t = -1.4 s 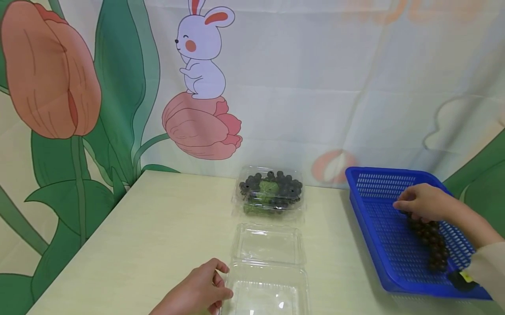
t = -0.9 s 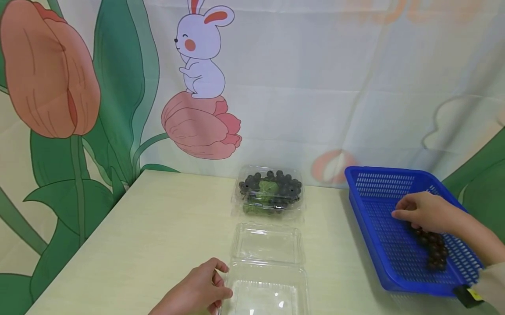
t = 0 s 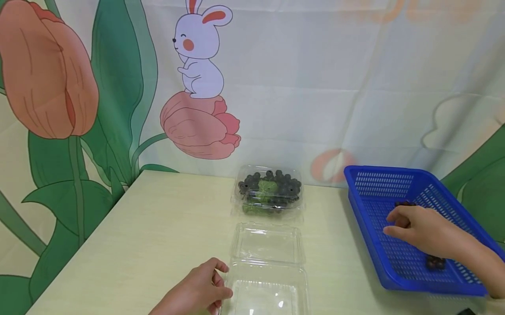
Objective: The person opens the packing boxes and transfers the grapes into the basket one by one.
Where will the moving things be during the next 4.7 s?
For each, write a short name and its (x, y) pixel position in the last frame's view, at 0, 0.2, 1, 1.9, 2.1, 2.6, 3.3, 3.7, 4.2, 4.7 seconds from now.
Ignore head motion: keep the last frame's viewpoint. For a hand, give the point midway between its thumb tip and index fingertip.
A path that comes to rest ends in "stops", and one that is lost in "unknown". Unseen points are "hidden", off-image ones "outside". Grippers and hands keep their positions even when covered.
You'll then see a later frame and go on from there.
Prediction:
empty clear plastic clamshell box: (267, 273) (267, 273) (266, 272) (264, 272) (261, 272) (244, 269) (220, 264) (205, 260) (194, 255) (181, 244)
left hand: (227, 270) (227, 269) (227, 269) (225, 268) (222, 267) (208, 263) (185, 253) (173, 248) (161, 243) (151, 232)
right hand: (365, 220) (363, 224) (361, 241) (359, 247) stops

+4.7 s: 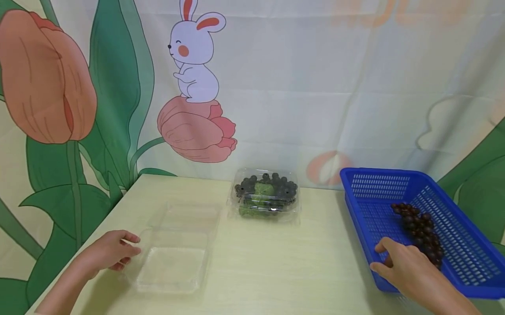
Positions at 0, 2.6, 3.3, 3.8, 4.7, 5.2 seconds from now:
empty clear plastic clamshell box: (178, 248) (169, 211) stops
left hand: (148, 236) (139, 201) (149, 190) (167, 184) (199, 184) (214, 187)

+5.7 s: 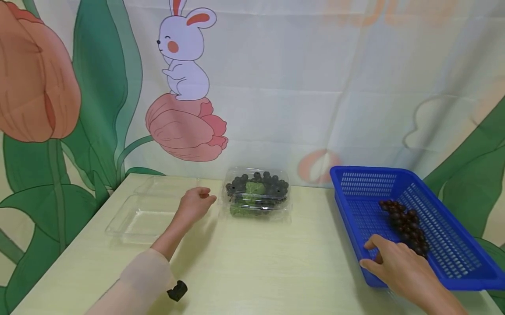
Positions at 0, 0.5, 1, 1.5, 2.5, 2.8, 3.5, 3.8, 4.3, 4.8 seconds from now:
clear clamshell box of black grapes: (257, 193) (257, 193) (257, 193) (256, 193) (254, 198) (254, 202) (253, 212) (253, 216) (252, 225) (252, 233)
left hand: (212, 189) (218, 193) (219, 195) (220, 195) (220, 202) (218, 206) (213, 216) (213, 220) (210, 228) (209, 237)

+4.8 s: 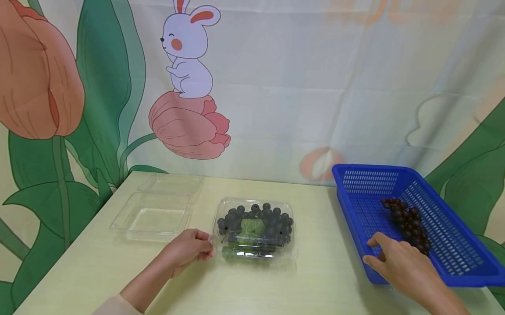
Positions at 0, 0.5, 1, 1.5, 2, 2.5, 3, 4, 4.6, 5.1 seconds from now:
clear clamshell box of black grapes: (255, 230) (254, 236) (254, 243) (253, 249) (253, 255) stops
left hand: (212, 234) (211, 241) (209, 249) (207, 254) (205, 261) stops
right hand: (346, 242) (346, 243) (346, 243) (346, 243) (346, 244) (346, 242) (346, 242) (343, 242) (333, 241) (320, 244)

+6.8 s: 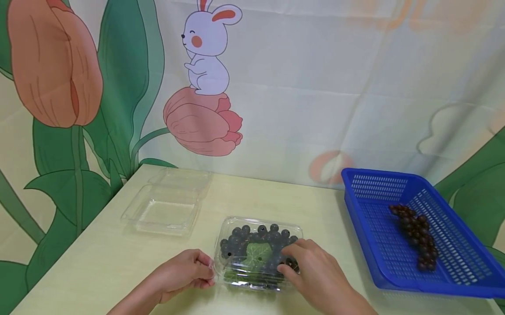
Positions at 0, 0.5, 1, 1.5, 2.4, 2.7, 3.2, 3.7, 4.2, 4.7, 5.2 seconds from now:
right hand: (272, 251) (257, 252) (244, 254) (231, 255) (215, 258) (214, 260) stops

